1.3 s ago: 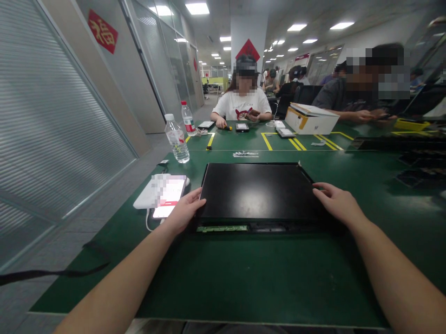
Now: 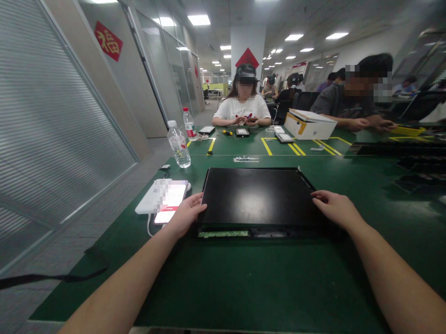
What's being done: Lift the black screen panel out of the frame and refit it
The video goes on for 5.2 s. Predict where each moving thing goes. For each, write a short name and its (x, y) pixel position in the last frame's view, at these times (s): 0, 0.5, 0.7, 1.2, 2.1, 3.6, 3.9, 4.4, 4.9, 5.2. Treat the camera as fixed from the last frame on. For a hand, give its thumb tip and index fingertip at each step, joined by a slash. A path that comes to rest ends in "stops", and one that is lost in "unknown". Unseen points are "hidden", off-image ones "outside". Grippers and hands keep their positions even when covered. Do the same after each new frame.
left hand: (211, 207)/(210, 195) (212, 207)/(210, 196) (212, 207)/(209, 195) (212, 208)/(209, 195) (212, 208)/(209, 196) (208, 209)/(207, 198) (208, 210)/(208, 198) (208, 211)/(208, 198) (212, 224)/(214, 206) (211, 230)/(216, 208)
right hand: (313, 199)/(310, 197) (315, 200)/(311, 196) (314, 199)/(310, 196) (321, 201)/(317, 197) (325, 206)/(315, 202) stops

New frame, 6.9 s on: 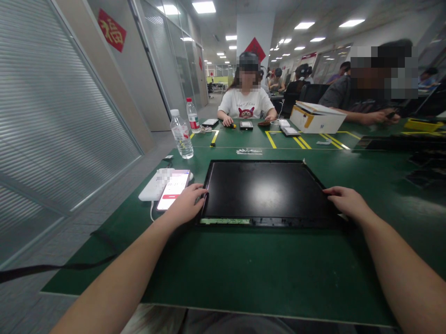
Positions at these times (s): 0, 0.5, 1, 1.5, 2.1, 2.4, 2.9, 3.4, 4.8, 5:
left hand: (204, 198)/(208, 193) (203, 198)/(209, 193) (204, 198)/(209, 194) (204, 198)/(210, 194) (204, 198)/(209, 190) (203, 199)/(203, 189) (214, 203)/(207, 185) (213, 215)/(218, 194) (207, 197)/(208, 185) (207, 197)/(210, 185)
right hand: (329, 198)/(321, 194) (328, 198)/(320, 194) (328, 198)/(320, 194) (322, 195)/(320, 193) (327, 199)/(321, 194) (329, 191)/(328, 188) (325, 195)/(321, 190) stops

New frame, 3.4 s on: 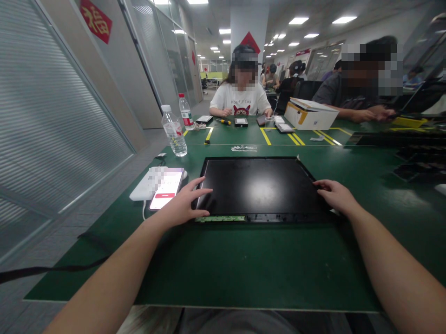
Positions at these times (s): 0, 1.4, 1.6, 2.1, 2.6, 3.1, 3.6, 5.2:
left hand: (207, 213)/(212, 192) (201, 195)/(203, 183) (201, 195)/(204, 183) (200, 195)/(204, 185) (200, 195)/(203, 181) (201, 195)/(204, 183) (202, 193)/(205, 186) (195, 196)/(203, 186)
right hand: (317, 191)/(312, 186) (317, 190)/(311, 186) (317, 190)/(312, 186) (326, 192)/(321, 184) (361, 224)/(358, 215) (362, 218)/(362, 213) (363, 218)/(362, 210) (348, 192)/(343, 188)

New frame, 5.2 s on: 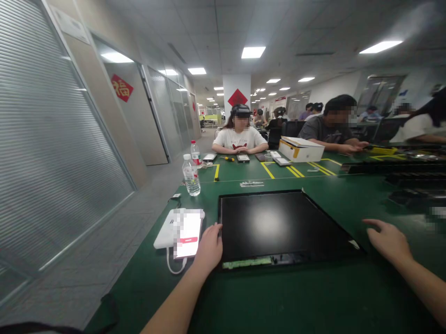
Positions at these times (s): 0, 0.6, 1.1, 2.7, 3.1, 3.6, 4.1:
black screen panel: (275, 223) (275, 223) (279, 221) (284, 221) (285, 219) (284, 214) (297, 209)
left hand: (217, 237)/(222, 225) (218, 233)/(220, 229) (222, 228)/(226, 224) (239, 229)/(231, 226) (242, 230)/(235, 222) (241, 227)/(232, 214) (242, 227)/(235, 217)
right hand: (359, 221)/(353, 217) (328, 215)/(326, 212) (332, 221)/(327, 218) (334, 220)/(328, 217) (332, 218)/(328, 208) (329, 213)/(328, 213) (348, 204)/(341, 199)

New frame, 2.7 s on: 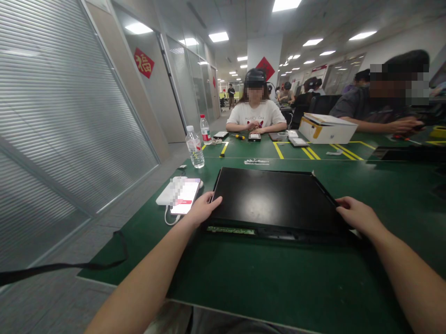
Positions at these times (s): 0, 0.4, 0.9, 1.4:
black screen panel: (275, 198) (275, 196) (274, 190) (284, 184)
left hand: (226, 198)/(222, 196) (226, 198)/(224, 193) (224, 195)/(222, 184) (224, 195)/(223, 187)
right hand: (338, 206)/(333, 203) (335, 203)/(336, 194) (333, 198)/(332, 198) (356, 188)/(349, 183)

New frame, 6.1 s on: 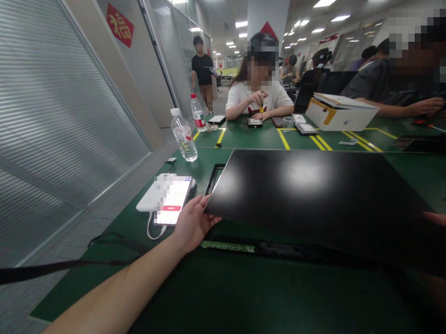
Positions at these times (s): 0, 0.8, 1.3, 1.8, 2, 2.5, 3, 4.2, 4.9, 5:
black screen panel: (314, 198) (268, 196) (261, 190) (264, 190) (265, 192) (267, 193) (270, 195) (272, 199) stops
left hand: (208, 195)/(218, 197) (183, 189)/(186, 176) (186, 190)/(190, 176) (195, 191)/(201, 181) (201, 194)/(207, 184) (205, 197)/(209, 184) (208, 201)/(212, 192) (214, 209)/(211, 200) (208, 201)/(206, 200) (209, 203)/(206, 201)
right hand: (423, 216)/(430, 219) (365, 215)/(350, 206) (365, 208)/(354, 196) (362, 208)/(355, 198) (363, 208)/(357, 200) (371, 203)/(359, 203) (370, 205)/(359, 205) (356, 210)/(350, 211) stops

